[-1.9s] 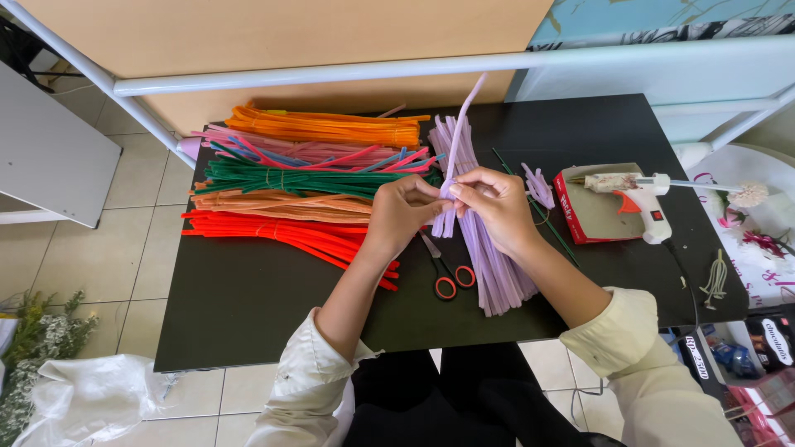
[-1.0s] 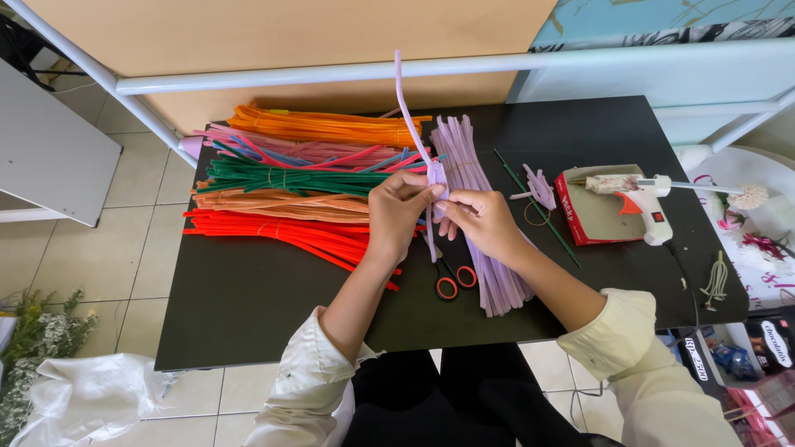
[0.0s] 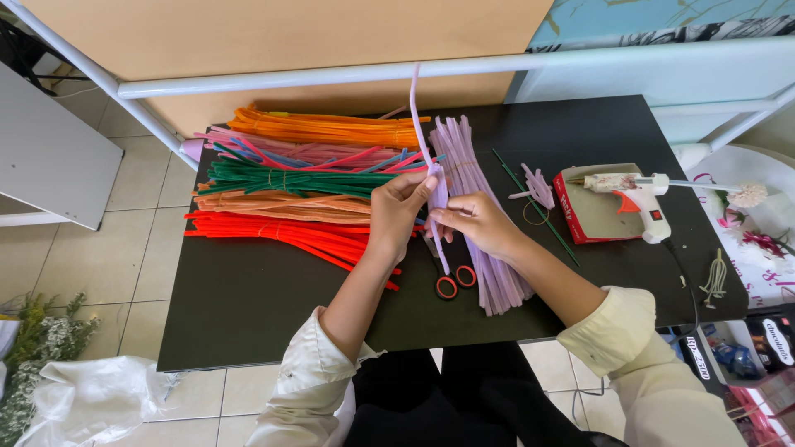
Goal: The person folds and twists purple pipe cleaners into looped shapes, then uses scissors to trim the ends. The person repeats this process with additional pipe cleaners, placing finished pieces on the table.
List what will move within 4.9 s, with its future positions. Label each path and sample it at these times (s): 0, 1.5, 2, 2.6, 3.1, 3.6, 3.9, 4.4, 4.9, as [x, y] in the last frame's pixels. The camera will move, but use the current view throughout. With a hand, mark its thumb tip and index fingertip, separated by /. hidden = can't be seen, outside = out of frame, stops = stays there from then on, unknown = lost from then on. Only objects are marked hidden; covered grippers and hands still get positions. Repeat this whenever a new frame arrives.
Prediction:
left hand: [441, 179]/[440, 172] [449, 189]/[450, 186] [446, 186]/[448, 186] [441, 184]/[439, 182] [430, 176]/[428, 174] [433, 172]/[431, 171] [432, 173]/[431, 169] [438, 177]/[437, 177] [442, 184]/[442, 187]
right hand: [430, 213]/[432, 232] [449, 175]/[446, 183] [443, 187]/[439, 181] [442, 189]/[438, 179] [439, 186]/[439, 179] [436, 191]/[439, 186] [433, 199]/[430, 199] [424, 209]/[427, 217] [421, 217]/[419, 221]

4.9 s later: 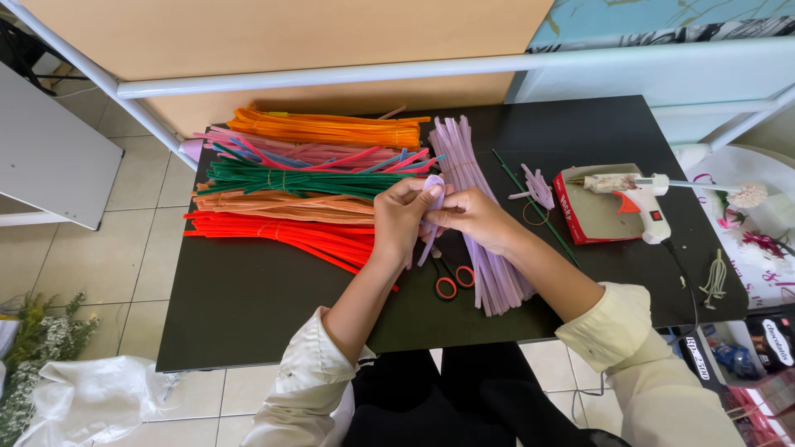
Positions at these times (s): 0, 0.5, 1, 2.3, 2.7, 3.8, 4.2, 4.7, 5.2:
left hand: [442, 183]/[442, 186] [448, 193]/[442, 181] [448, 203]/[444, 194] [440, 188]/[435, 190] [437, 186]/[433, 187] [442, 195]/[436, 194] [443, 199]/[437, 196] [446, 207]/[443, 197] [441, 202]/[441, 194]
right hand: [421, 217]/[419, 220] [431, 216]/[427, 212] [429, 213]/[432, 215] [442, 199]/[444, 191] [435, 207]/[435, 213] [424, 222]/[437, 227] [422, 226]/[437, 230] [433, 222]/[438, 222] [434, 219]/[438, 217]

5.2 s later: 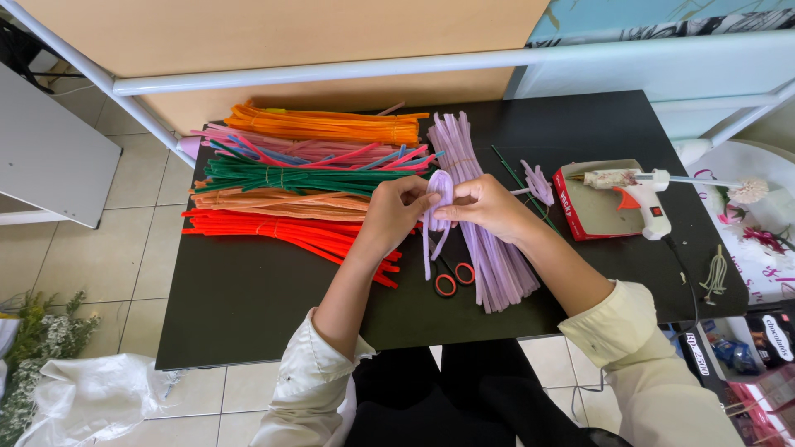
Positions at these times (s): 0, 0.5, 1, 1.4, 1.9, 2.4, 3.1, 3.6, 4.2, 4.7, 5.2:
right hand: [434, 216]/[438, 214] [429, 215]/[439, 218] [431, 215]/[442, 218] [452, 184]/[451, 179] [448, 201]/[446, 203] [444, 206]/[448, 207] [445, 200]/[449, 202] [442, 196]/[449, 195] [446, 199]/[446, 195] [441, 203]/[438, 197] [438, 208]/[434, 216]

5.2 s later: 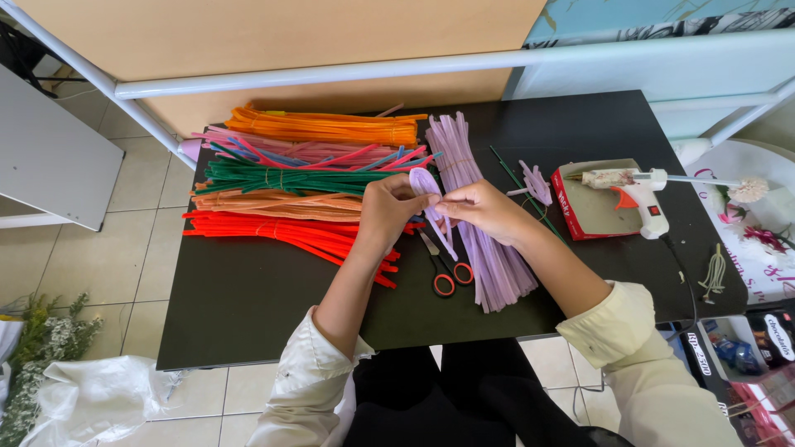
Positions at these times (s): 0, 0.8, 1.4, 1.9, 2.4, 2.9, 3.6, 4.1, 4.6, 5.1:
looped purple pipe cleaner piece: [430, 195] [431, 191] [431, 195] [430, 201] [434, 191] [419, 189] [421, 188] [403, 174] [408, 177] [410, 180]
left hand: [441, 200]/[434, 189] [438, 181]/[435, 173] [428, 168]/[437, 165] [418, 170]/[439, 173] [454, 204]/[454, 194] [436, 194]/[432, 195] [445, 198]/[439, 198] [422, 176]/[416, 186] [426, 183]/[419, 188] [437, 189]/[432, 191]
right hand: [436, 208]/[433, 216] [434, 215]/[441, 231] [435, 222]/[443, 236] [439, 227]/[447, 237] [438, 217]/[439, 226] [432, 215]/[435, 214] [433, 214]/[437, 221] [439, 194]/[439, 201] stops

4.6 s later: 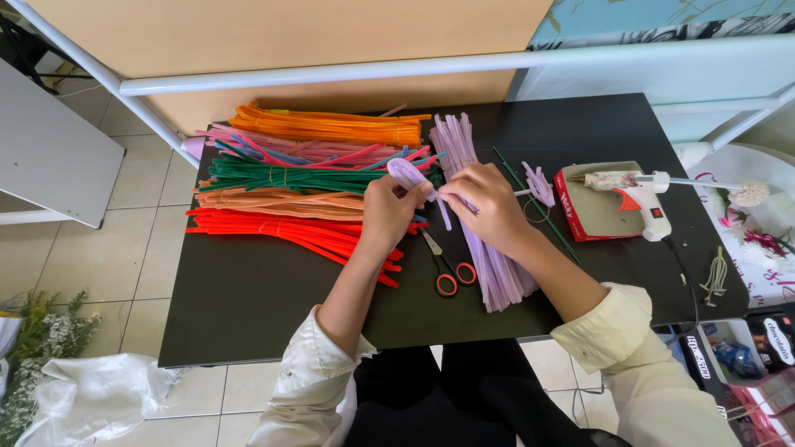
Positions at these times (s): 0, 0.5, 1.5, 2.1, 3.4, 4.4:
right hand: [445, 189]/[443, 195] [444, 192]/[444, 196] [431, 200]/[432, 199] [439, 197]/[436, 196] [440, 197]/[446, 188] [445, 192]/[447, 194]

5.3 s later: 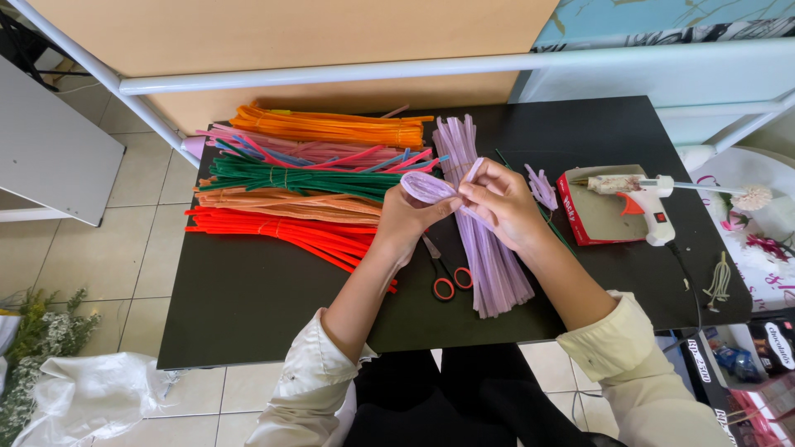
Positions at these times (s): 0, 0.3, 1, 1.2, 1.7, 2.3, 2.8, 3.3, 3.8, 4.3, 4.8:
looped purple pipe cleaner piece: [430, 187] [430, 184] [426, 177] [425, 175] [426, 176] [419, 183] [413, 183] [427, 185] [407, 181] [412, 186] [405, 181]
left hand: [465, 201]/[453, 188] [464, 203]/[452, 184] [456, 194]/[435, 160] [455, 193]/[436, 161] [455, 196]/[443, 174] [447, 188]/[439, 179] [438, 183]/[421, 175] [456, 199]/[444, 183] [440, 183]/[429, 177] [434, 183]/[420, 178] [435, 181]/[420, 178]
right hand: [462, 187]/[468, 187] [462, 189]/[467, 184] [464, 186]/[454, 188] [465, 185]/[455, 187] [465, 184]/[459, 188] [447, 199]/[450, 198] [440, 207]/[439, 213] [470, 185]/[469, 189] [434, 204]/[431, 205] [441, 208]/[439, 211] [438, 197]/[437, 200]

